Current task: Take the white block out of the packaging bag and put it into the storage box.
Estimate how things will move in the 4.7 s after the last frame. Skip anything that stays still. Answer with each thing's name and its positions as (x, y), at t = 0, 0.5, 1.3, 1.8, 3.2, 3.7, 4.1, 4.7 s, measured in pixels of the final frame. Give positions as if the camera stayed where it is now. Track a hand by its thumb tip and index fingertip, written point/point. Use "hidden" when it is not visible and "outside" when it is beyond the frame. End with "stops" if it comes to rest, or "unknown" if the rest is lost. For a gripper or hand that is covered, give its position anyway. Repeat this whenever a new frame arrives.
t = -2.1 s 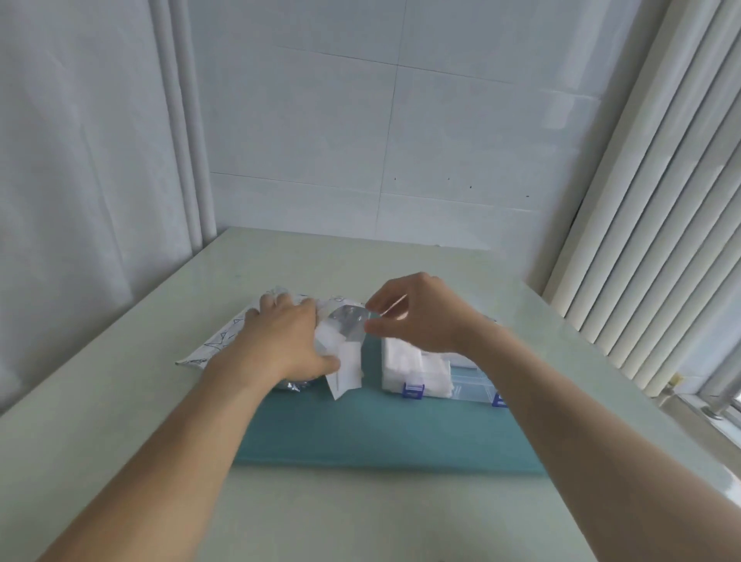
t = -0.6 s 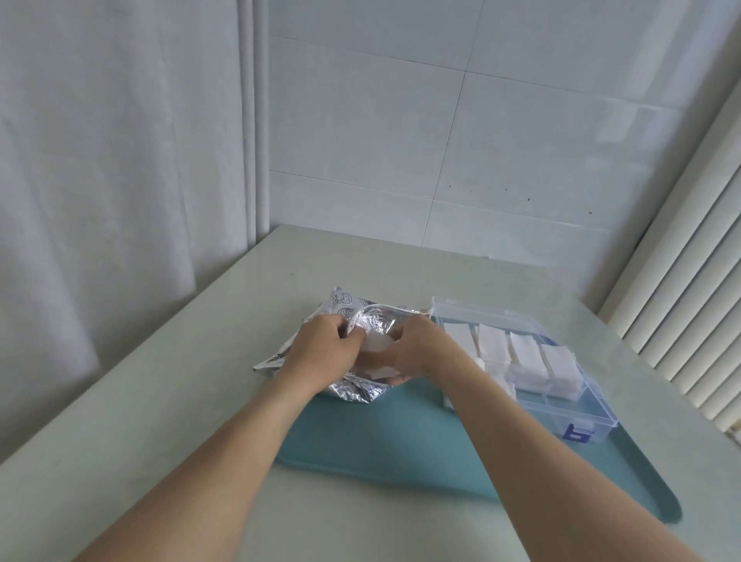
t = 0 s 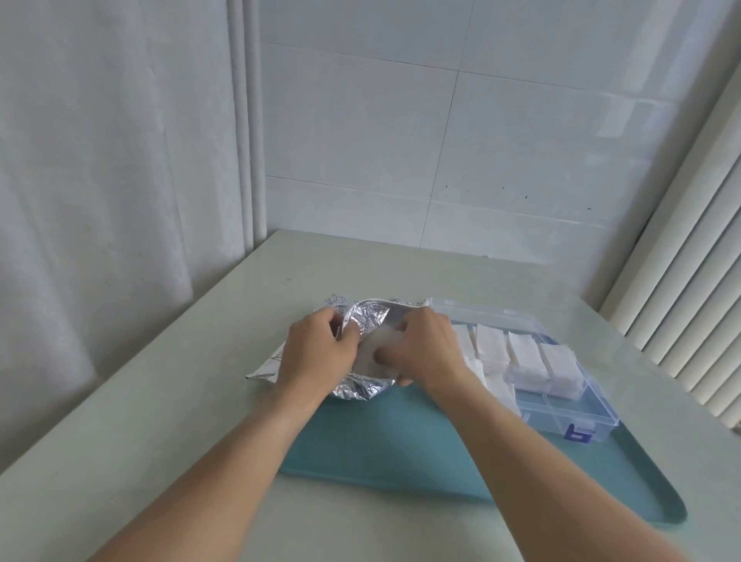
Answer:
printed silver foil bag: (333, 348) (337, 342) (351, 347) stops
stack of white cotton pads: (379, 352) (467, 340) (485, 358) (468, 351) (495, 386) (515, 411) (505, 392) (509, 385)
left hand: (348, 321)/(333, 342) (396, 335)/(377, 306) (471, 349)/(471, 342) (456, 350)/(455, 345) (480, 371)/(478, 382) (512, 401)/(532, 402) (482, 389)/(500, 398) (480, 361)/(506, 381)
right hand: (395, 355)/(394, 352) (469, 350)/(474, 350) (502, 379)/(506, 365) (500, 363)/(507, 356) (544, 337)/(548, 337) (486, 387)/(500, 354) (537, 387)/(530, 341) (499, 366)/(512, 342)

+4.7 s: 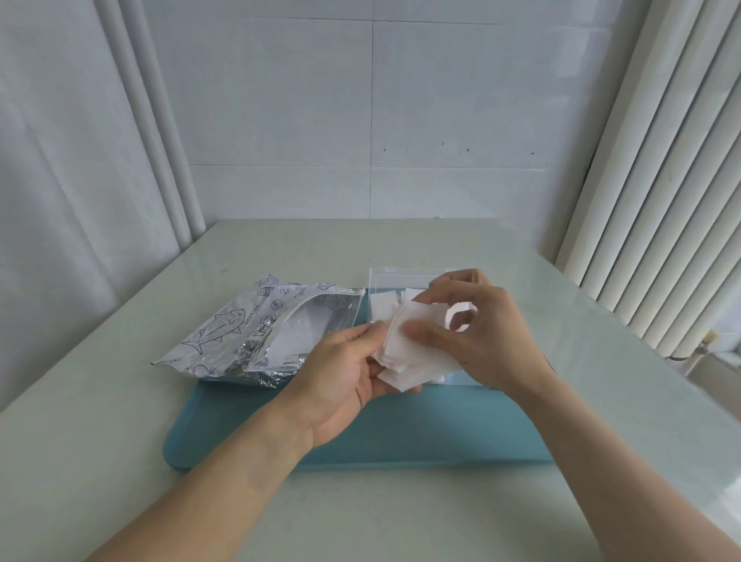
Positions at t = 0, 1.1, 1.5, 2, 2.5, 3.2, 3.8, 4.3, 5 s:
stack of white cotton pads: (417, 345) (410, 356) (401, 348) (396, 326) (394, 334) (387, 353) (382, 366) (361, 356) (374, 364)
left hand: (387, 326)/(417, 342) (398, 353)/(413, 345) (390, 337)/(407, 334) (353, 314)/(369, 309) (389, 328)/(414, 339) (401, 343)/(439, 343) (413, 347)/(429, 352) (395, 330)/(404, 340) (415, 360)/(417, 353)
right hand: (405, 328)/(413, 302) (423, 330)/(431, 320) (403, 327)/(417, 302) (444, 338)/(449, 333) (410, 325)/(424, 316) (410, 345)/(402, 333) (412, 359)/(406, 331) (446, 300)/(447, 298) (380, 414)/(370, 295)

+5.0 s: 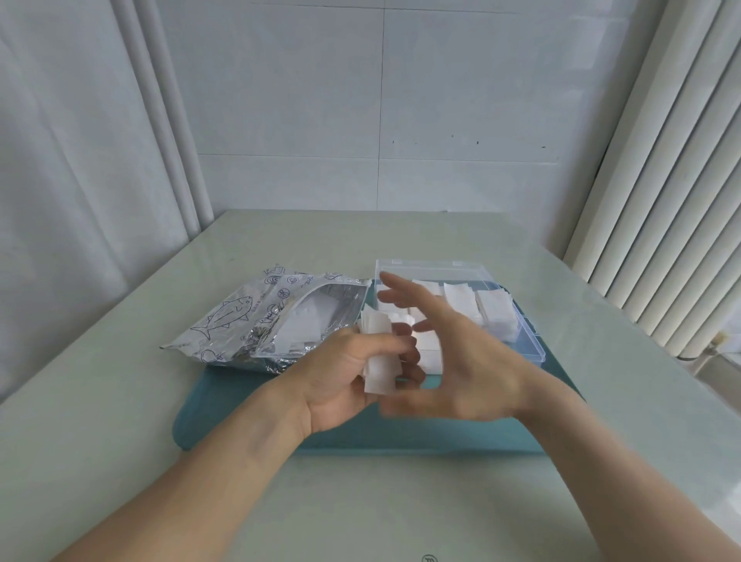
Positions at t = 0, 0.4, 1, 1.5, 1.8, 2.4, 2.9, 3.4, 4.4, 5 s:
stack of white cotton pads: (380, 352) (392, 347) (389, 354) (410, 330) (448, 321) (432, 336) (425, 343) (421, 345) (417, 338) (417, 338)
left hand: (421, 349)/(423, 343) (432, 349)/(440, 346) (433, 372)/(425, 365) (439, 397)/(430, 398) (396, 320)/(388, 325) (408, 359)/(410, 336) (404, 348)/(403, 332) (405, 349)/(402, 333) (248, 288)/(243, 311) (254, 278)/(259, 297)
right hand: (385, 401)/(377, 284) (379, 401)/(374, 305) (378, 411)/(368, 322) (418, 312)/(420, 316) (450, 303)/(456, 293) (436, 323)/(453, 328) (430, 334)/(453, 343) (417, 354)/(417, 345) (286, 328)/(304, 319) (276, 320)/(294, 325)

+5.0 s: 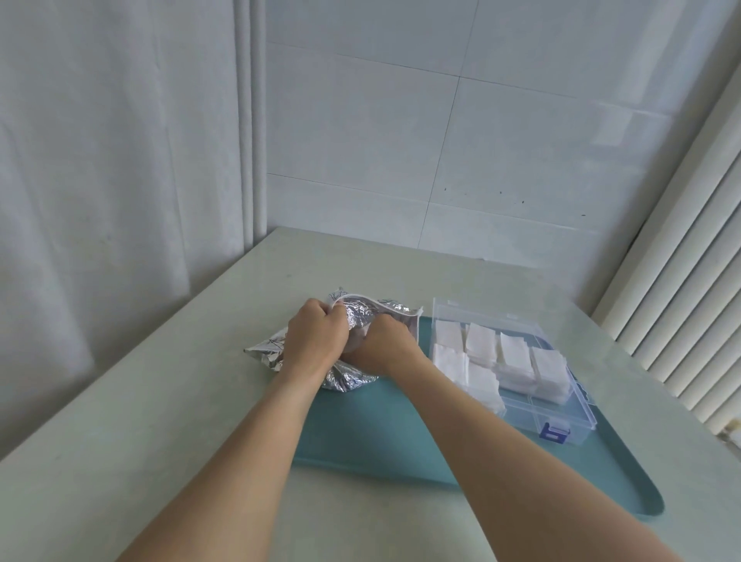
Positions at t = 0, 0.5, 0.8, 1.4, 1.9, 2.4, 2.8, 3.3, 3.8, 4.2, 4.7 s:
stack of white cotton pads: (355, 341) (373, 331) (381, 340) (472, 339) (482, 370) (479, 361) (477, 409) (477, 414) (472, 403) (481, 401) (467, 383)
single white cotton pad: hidden hidden hidden hidden (548, 479) (548, 479) (548, 479) (545, 481) (520, 429) hidden hidden
left hand: (334, 301)/(333, 318) (341, 298)/(337, 306) (367, 307)/(358, 321) (437, 325)/(423, 292) (487, 385)/(485, 361) (452, 379)/(465, 381) (486, 389)/(491, 412) (486, 412)/(483, 427) (482, 393)/(484, 408) (491, 371)/(508, 402) (489, 394)/(494, 383)
right hand: (347, 343)/(366, 350) (383, 332)/(381, 333) (390, 326)/(391, 332) (475, 332)/(471, 322) (484, 361)/(483, 355) (516, 356)/(517, 349) (477, 423)/(496, 394) (531, 499)/(540, 456) (522, 410)/(523, 404) (484, 381)/(500, 378) (480, 363)/(481, 347)

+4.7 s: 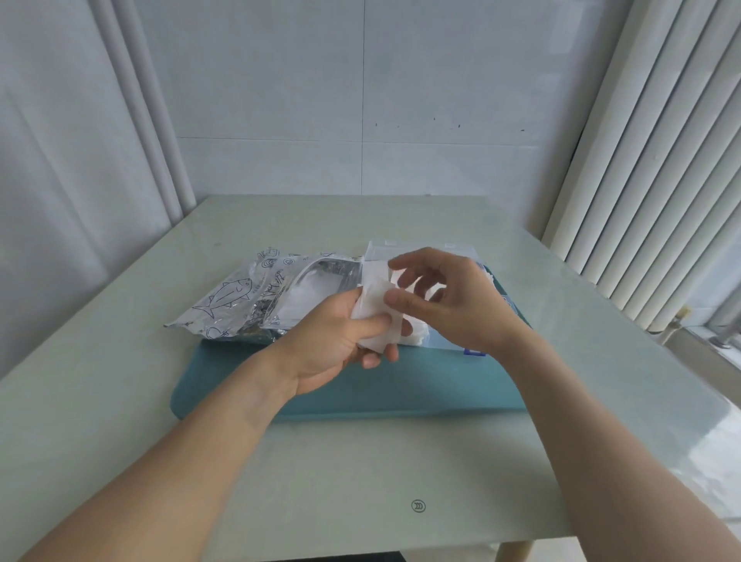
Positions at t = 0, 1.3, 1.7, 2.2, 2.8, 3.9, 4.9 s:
stack of white cotton pads: (377, 315) (366, 321) (367, 326) (372, 317) (369, 322) (409, 309) (410, 307)
left hand: (399, 322)/(405, 311) (405, 308)/(419, 311) (410, 313)/(407, 310) (407, 321)/(409, 307) (403, 332)/(407, 329) (386, 328)/(380, 314) (380, 316)/(379, 308)
right hand: (388, 293)/(390, 278) (354, 373)/(352, 278) (355, 373)/(352, 293) (350, 360)/(354, 284) (354, 365)/(348, 278) (409, 299)/(423, 287) (398, 301)/(406, 288)

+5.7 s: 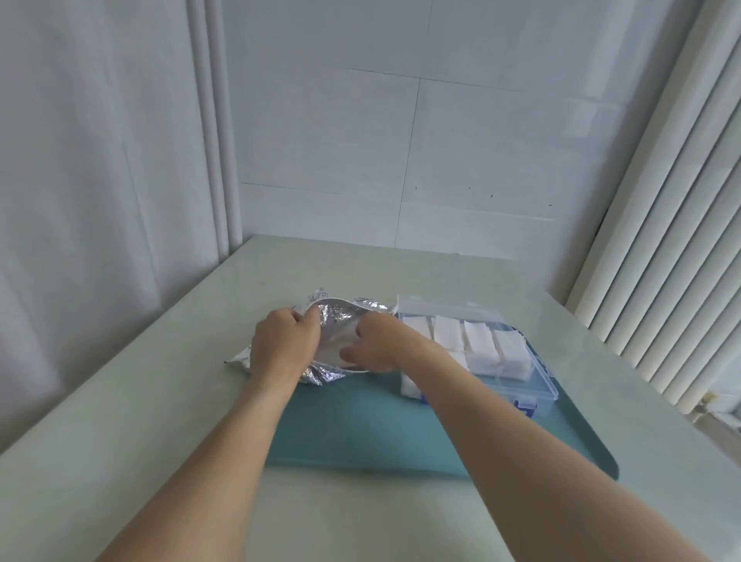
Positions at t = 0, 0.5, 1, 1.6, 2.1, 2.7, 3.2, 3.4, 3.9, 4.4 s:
printed silver foil bag: (310, 340) (310, 335) (308, 340) (296, 347) (309, 346) stops
stack of white cotton pads: hidden hidden (343, 348) (396, 317) (441, 359) (427, 360) (427, 350) (429, 350) (419, 356) (424, 353)
left hand: (311, 309)/(303, 340) (310, 310)/(306, 334) (296, 293)/(305, 319) (354, 312)/(334, 300) (422, 318)/(402, 281) (417, 340)/(405, 323) (416, 340)/(411, 331) (408, 340)/(407, 334) (426, 350)/(427, 341) (430, 350)/(439, 340)
right hand: (354, 342)/(361, 352) (351, 317)/(350, 313) (330, 347)/(333, 338) (406, 304)/(400, 299) (449, 352)/(446, 348) (442, 367)/(453, 349) (463, 352)/(469, 334) (476, 352)/(475, 330) (450, 349)/(460, 344) (463, 344)/(460, 332)

